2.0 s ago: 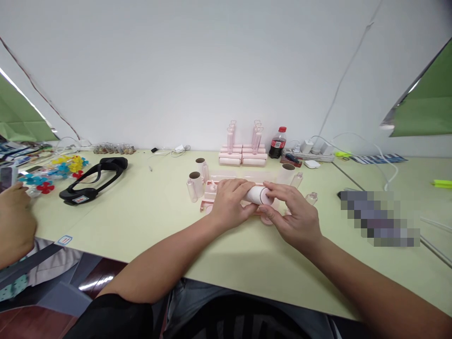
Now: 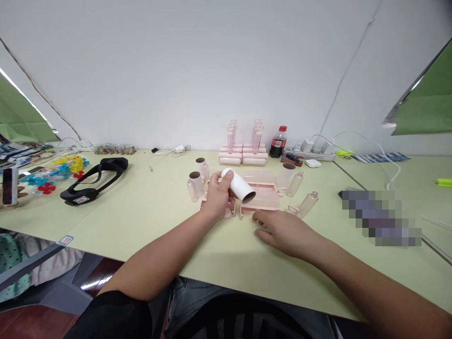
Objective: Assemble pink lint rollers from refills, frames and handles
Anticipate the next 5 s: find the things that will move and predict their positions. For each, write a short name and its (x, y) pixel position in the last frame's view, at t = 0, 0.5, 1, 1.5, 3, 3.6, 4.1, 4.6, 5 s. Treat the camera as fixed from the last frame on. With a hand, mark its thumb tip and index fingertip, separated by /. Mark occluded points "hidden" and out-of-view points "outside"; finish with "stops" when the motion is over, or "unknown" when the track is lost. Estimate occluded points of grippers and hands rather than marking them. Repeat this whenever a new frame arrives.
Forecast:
white lint refill roll: (239, 186) (239, 185) (243, 181) (248, 188) (245, 182) (245, 181) (246, 186) stops
round pink end cap: hidden hidden (258, 227) (275, 187) (265, 180) (264, 182) (265, 191) (264, 192) (261, 201)
pink roller frame: (249, 211) (249, 211) (249, 211) (249, 211) (249, 211) (249, 211) (249, 212) (255, 223) (273, 229)
left hand: (232, 169)/(228, 175) (235, 170)/(231, 174) (241, 179)/(230, 176) (240, 186)/(235, 181) (236, 183)/(232, 178) (239, 174)/(232, 177) stops
right hand: (261, 227)/(261, 228) (259, 229)/(258, 231) (260, 230)/(258, 230) (274, 195)/(283, 185) (275, 200)/(290, 177) (258, 216)/(251, 212) (258, 223)/(251, 215) (260, 223)/(255, 223) (258, 209)/(267, 217)

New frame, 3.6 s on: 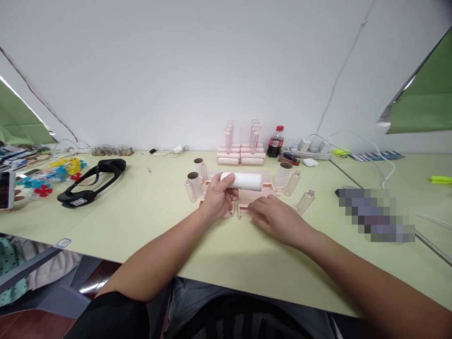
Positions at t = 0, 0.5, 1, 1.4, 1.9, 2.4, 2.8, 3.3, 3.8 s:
white lint refill roll: (242, 181) (244, 186) (244, 185) (243, 188) (247, 198) (246, 206) (246, 203) (249, 197) (256, 199)
round pink end cap: (261, 182) (263, 190) (262, 192) (258, 200) (257, 215) hidden hidden hidden hidden
pink roller frame: (245, 209) (247, 212) (253, 223) (271, 229) (262, 216) (259, 217) (258, 212) (257, 210) (268, 199)
left hand: (237, 174)/(230, 177) (237, 173)/(231, 178) (237, 173)/(231, 177) (236, 173)/(232, 175) (246, 181)/(239, 181) (253, 187)/(250, 192) (257, 191)/(250, 184) (257, 199)/(251, 176) (252, 207)/(267, 188)
right hand: (256, 216)/(249, 211) (256, 223)/(249, 215) (258, 222)/(254, 222) (256, 208)/(265, 216) (257, 202)/(255, 198) (255, 196)/(257, 210) (258, 190)/(253, 206) (260, 192)/(256, 189) (264, 193)/(258, 196)

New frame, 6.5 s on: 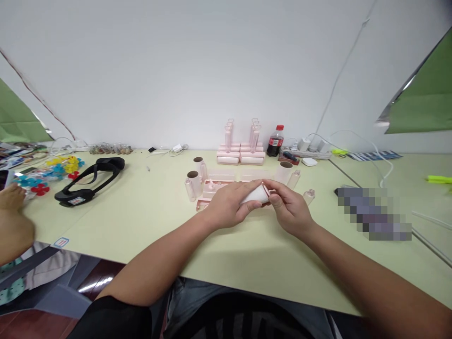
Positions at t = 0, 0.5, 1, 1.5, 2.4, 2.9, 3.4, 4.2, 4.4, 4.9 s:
white lint refill roll: (256, 196) (250, 193) (251, 198) (239, 180) (234, 182) (237, 185) stops
pink roller frame: (266, 192) (261, 199) (263, 200) (251, 186) (245, 184) (248, 188) stops
clear pink handle: (309, 197) (309, 197) (309, 197) hidden hidden (293, 187) (276, 194) stops
left hand: (260, 203)/(265, 182) (261, 199)/(250, 175) (220, 172)/(221, 159) (251, 192)/(240, 165) (246, 183)/(233, 168) (249, 185)/(239, 173) (248, 184)/(242, 175) (249, 186)/(243, 176) (249, 187)/(243, 175) (249, 189)/(239, 173)
right hand: (271, 194)/(261, 183) (259, 198)/(259, 203) (267, 192)/(265, 199) (276, 186)/(270, 187) unknown

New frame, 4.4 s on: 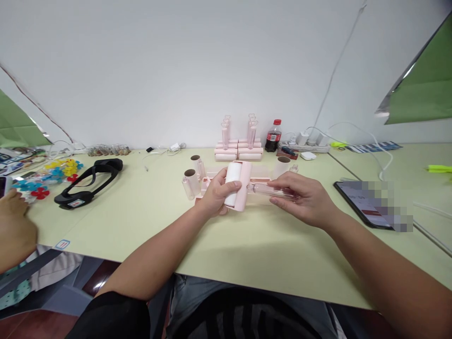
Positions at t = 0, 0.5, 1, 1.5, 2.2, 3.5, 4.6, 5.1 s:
white lint refill roll: (232, 182) (232, 183) (233, 184) (237, 188) (223, 178) (227, 182) (235, 183) (278, 176)
pink roller frame: (243, 186) (244, 186) (244, 187) (248, 191) (233, 178) (237, 184) (247, 182) (291, 174)
clear pink handle: (267, 190) (269, 190) (269, 192) (269, 195) (257, 178) (263, 185) (272, 177) (317, 166)
pink heart-shaped hanging loop: hidden hidden hidden hidden (285, 204) (294, 186) (305, 170) (350, 157)
left hand: (245, 183)/(240, 172) (245, 185)/(236, 170) (247, 188)/(237, 174) (249, 189)/(240, 176) (239, 177)/(226, 167) (244, 182)/(230, 171) (249, 182)/(242, 171) (256, 209)/(260, 190)
right hand: (273, 197)/(267, 188) (271, 197)/(265, 189) (270, 198)/(264, 191) (268, 200)/(262, 194) (284, 209)/(292, 209) (292, 165)/(272, 182) (291, 171)/(278, 172) (323, 156)/(316, 162)

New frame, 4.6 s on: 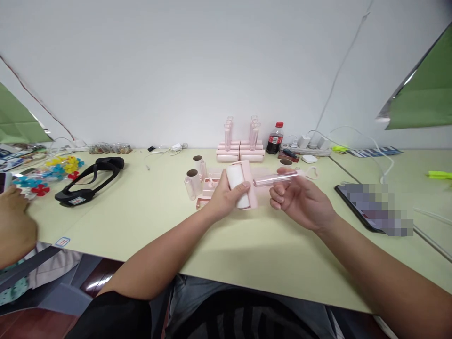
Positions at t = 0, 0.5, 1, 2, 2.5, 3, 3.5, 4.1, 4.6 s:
white lint refill roll: (237, 185) (280, 178) (282, 167) (261, 176) (253, 180) hidden hidden hidden hidden
pink roller frame: (249, 184) (294, 176) (298, 167) (272, 176) (266, 180) (262, 180) (267, 190) (260, 209) (239, 154)
clear pink handle: (275, 179) (319, 169) (329, 166) (304, 175) (297, 179) (294, 178) (285, 177) (265, 190) (236, 128)
pink heart-shaped hanging loop: (309, 173) (353, 161) (372, 165) (348, 175) (334, 179) (338, 172) (305, 157) (266, 175) hidden
translucent roller cover: (263, 197) (260, 196) (246, 172) (248, 176) (252, 179) (250, 185) (266, 200) (264, 216) (241, 162)
left hand: (252, 183)/(244, 172) (257, 210)/(261, 191) (250, 185)/(247, 174) (254, 187)/(251, 177) (262, 194)/(258, 181) (243, 175)/(251, 183) (251, 185)/(250, 194) (275, 187)/(271, 168) (242, 98)/(233, 104)
right hand: (294, 173)/(281, 174) (325, 159)/(319, 165) (334, 158)/(327, 162) (308, 170)/(301, 171) (297, 175)/(291, 174) (283, 184)/(284, 174) (280, 186)/(283, 185) (267, 198)/(270, 198) (279, 184)/(278, 173)

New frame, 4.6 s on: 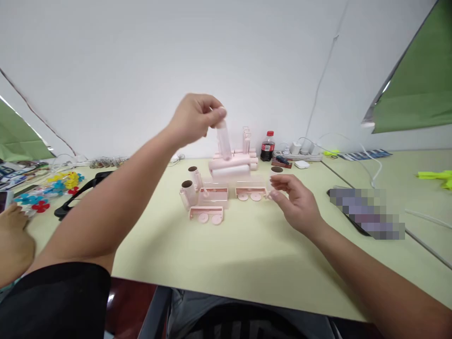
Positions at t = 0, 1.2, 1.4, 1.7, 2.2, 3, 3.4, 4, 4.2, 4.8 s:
pink roller frame: (230, 164) (206, 158) stops
clear pink handle: (224, 141) (203, 148) (205, 149) stops
translucent roller cover: (231, 172) (205, 164) stops
white lint refill roll: (190, 192) (190, 192) (190, 192) (190, 192) (190, 192) (239, 175) (265, 194) (254, 207) (251, 217) (252, 222)
round pink end cap: (216, 219) (216, 219) (216, 219) (216, 219) (216, 219) (216, 219) (222, 215) (233, 207) (232, 201) (240, 204)
left hand: (227, 114)/(221, 119) (204, 131)/(200, 134) (207, 132)/(204, 135) (206, 133)/(205, 134) (206, 155)/(202, 152) (223, 169)/(213, 175) (222, 222)/(214, 225) (232, 213)/(226, 218) (236, 205)/(235, 191) (244, 212)/(239, 201)
right hand: (270, 192)/(268, 181) (253, 214)/(249, 213) (252, 215)/(248, 213) (252, 216)/(247, 213) (249, 226)/(243, 223) (253, 208)/(246, 197) (264, 191)/(264, 190) (251, 208)/(248, 200) (248, 218)/(244, 212) (247, 222)/(250, 221)

